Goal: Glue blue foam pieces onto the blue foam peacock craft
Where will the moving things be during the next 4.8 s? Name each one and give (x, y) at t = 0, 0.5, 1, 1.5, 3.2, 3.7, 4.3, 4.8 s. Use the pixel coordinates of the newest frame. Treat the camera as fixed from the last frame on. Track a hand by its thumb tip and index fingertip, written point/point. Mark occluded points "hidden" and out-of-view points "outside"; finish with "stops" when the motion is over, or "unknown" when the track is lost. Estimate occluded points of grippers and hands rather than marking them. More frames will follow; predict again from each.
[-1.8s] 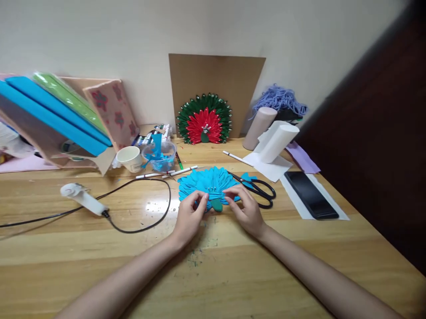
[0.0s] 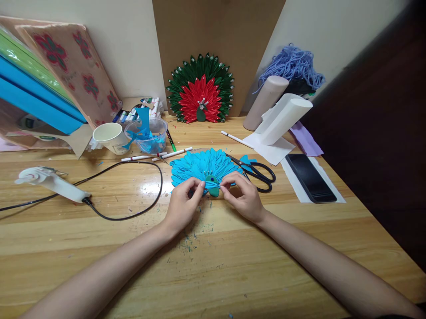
left hand: (206, 183)/(204, 194) (206, 184)/(204, 195) (207, 185)/(206, 195) (207, 185)/(205, 195) (168, 176)/(184, 180) unknown
right hand: (222, 188)/(221, 189) (221, 189)/(220, 186) (221, 188)/(220, 189) (222, 188)/(221, 189) (240, 160)/(236, 156) (247, 156)/(248, 156) (245, 158)/(245, 158) (246, 166)/(246, 161)

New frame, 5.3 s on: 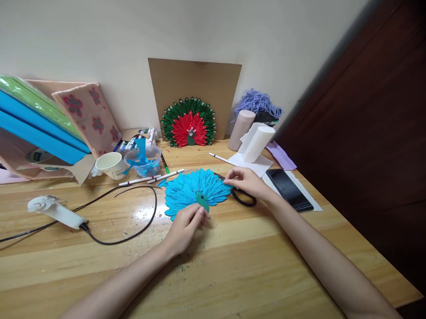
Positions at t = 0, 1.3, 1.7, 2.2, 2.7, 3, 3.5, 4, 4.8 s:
blue foam feather piece: (225, 183) (200, 208) (203, 210) (205, 213) stops
left hand: (205, 209)/(208, 221) (200, 207)/(196, 218) (203, 208)/(200, 219) (205, 212)/(203, 223) (204, 212)/(203, 222) (206, 215)/(206, 221) (205, 214)/(207, 218) (203, 208)/(205, 216) (204, 213)/(204, 220)
right hand: (222, 183)/(225, 183) (226, 186)/(224, 185) (203, 206)/(204, 204) (208, 212)/(205, 212) (208, 214)/(205, 212) (208, 212)/(208, 213) (208, 210)/(210, 211) (210, 212)/(205, 212) (225, 187)/(208, 192)

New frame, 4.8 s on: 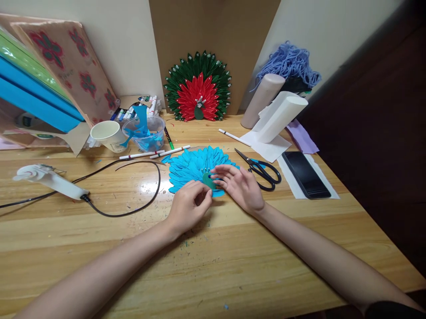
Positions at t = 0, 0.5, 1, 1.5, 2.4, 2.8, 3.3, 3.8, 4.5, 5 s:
left hand: (211, 193)/(211, 199) (209, 190)/(207, 198) (208, 192)/(206, 199) (210, 193)/(208, 201) (215, 190)/(213, 197) (214, 188)/(211, 196) (215, 190)/(212, 196) (214, 194)/(211, 199) (212, 188)/(210, 195) (209, 191)/(217, 188)
right hand: (238, 167)/(217, 171) (242, 158)/(210, 167) (216, 185)/(210, 187) (212, 191)/(216, 192) (218, 198)/(215, 197) (217, 192)/(217, 191) (217, 190)/(221, 189) (214, 191)/(221, 179) (218, 184)/(223, 171) (216, 184)/(221, 172)

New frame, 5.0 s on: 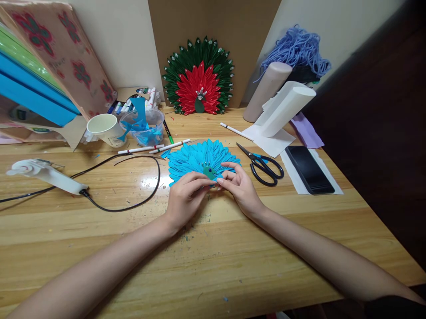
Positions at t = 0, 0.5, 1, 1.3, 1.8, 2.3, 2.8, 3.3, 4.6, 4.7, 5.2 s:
left hand: (209, 187)/(217, 183) (211, 184)/(214, 182) (214, 185)/(215, 187) (213, 186)/(214, 189) (213, 185)/(212, 190) (212, 186)/(215, 186) (210, 183)/(210, 187) (207, 180)/(207, 184) (212, 183)/(212, 192) stops
right hand: (217, 179)/(222, 167) (219, 183)/(217, 182) (219, 186)/(217, 186) (219, 188)/(213, 188) (217, 191)/(211, 191) (215, 185)/(217, 186) (217, 182)/(216, 186) (219, 178)/(215, 176) (216, 186)/(218, 185) (216, 186)/(220, 184) (215, 186)/(221, 182)

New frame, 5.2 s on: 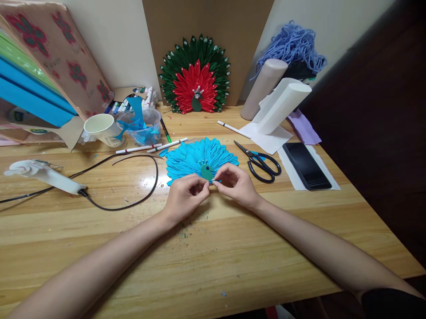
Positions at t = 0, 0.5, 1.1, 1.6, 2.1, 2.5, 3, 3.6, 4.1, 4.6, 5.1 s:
blue foam feather piece: (212, 183) (210, 180) (208, 182) (211, 182) (210, 184) (213, 183) (212, 183) (211, 185) (203, 184) (208, 182) (213, 182)
left hand: (209, 185)/(210, 189) (206, 179)/(205, 188) (206, 178)/(206, 188) (210, 185)/(210, 187) (209, 184)/(208, 188) (210, 183)/(208, 187) (209, 184)/(208, 187) (210, 188)/(206, 191) (204, 182)/(199, 188) (208, 182)/(204, 188) (211, 185)/(210, 188)
right hand: (212, 184)/(217, 180) (215, 176)/(218, 172) (214, 182)/(212, 181) (214, 184)/(214, 184) (214, 189)/(209, 189) (213, 185)/(212, 185) (213, 185)/(213, 185) (212, 187)/(215, 187) (217, 178)/(219, 179) (214, 185)/(210, 182) (215, 181)/(212, 175)

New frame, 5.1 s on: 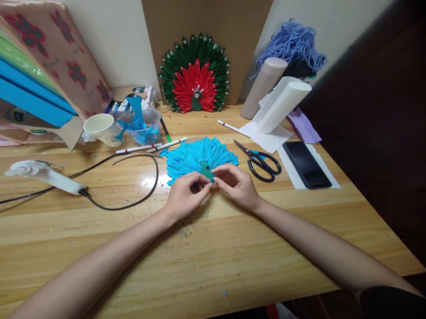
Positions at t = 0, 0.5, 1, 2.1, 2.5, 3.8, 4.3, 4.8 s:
blue foam feather piece: (213, 182) (213, 183) (212, 181) (212, 179) (212, 181) (179, 183) (46, 204) (28, 205)
left hand: (211, 184)/(210, 187) (212, 182)/(209, 185) (214, 185)/(210, 183) (209, 183)/(210, 183) (210, 183)/(210, 183) (182, 181)/(181, 188) (38, 209)/(54, 213) (18, 207)/(39, 208)
right hand: (215, 180)/(212, 174) (216, 178)/(215, 171) (216, 179)/(214, 173) (214, 177)/(213, 178) (215, 177)/(215, 179) (217, 185)/(214, 183) unknown

